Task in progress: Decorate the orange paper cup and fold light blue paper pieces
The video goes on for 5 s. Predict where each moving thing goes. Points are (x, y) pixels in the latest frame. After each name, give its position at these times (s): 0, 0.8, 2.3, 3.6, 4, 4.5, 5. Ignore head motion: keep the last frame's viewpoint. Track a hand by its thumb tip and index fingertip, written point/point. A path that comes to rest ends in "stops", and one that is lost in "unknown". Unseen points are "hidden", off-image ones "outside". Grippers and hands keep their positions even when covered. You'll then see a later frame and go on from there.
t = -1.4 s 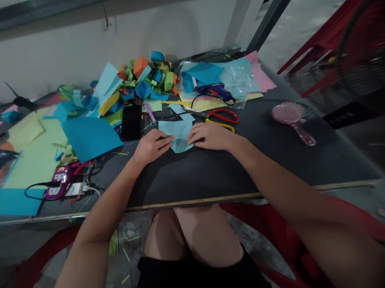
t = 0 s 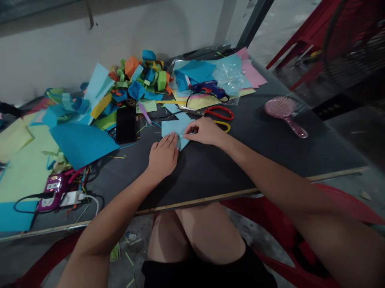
left hand: (177, 148)/(178, 136) (179, 151)/(183, 142) (189, 159)/(182, 141) (188, 158)/(182, 141) (187, 157)/(180, 139) (175, 149)/(176, 144) (175, 148)/(179, 143)
right hand: (184, 137)/(186, 137) (184, 138)/(186, 136) (183, 137)/(185, 134) (180, 149)/(178, 122) (184, 138)/(181, 133) (181, 142)/(176, 139) (181, 141)/(176, 137)

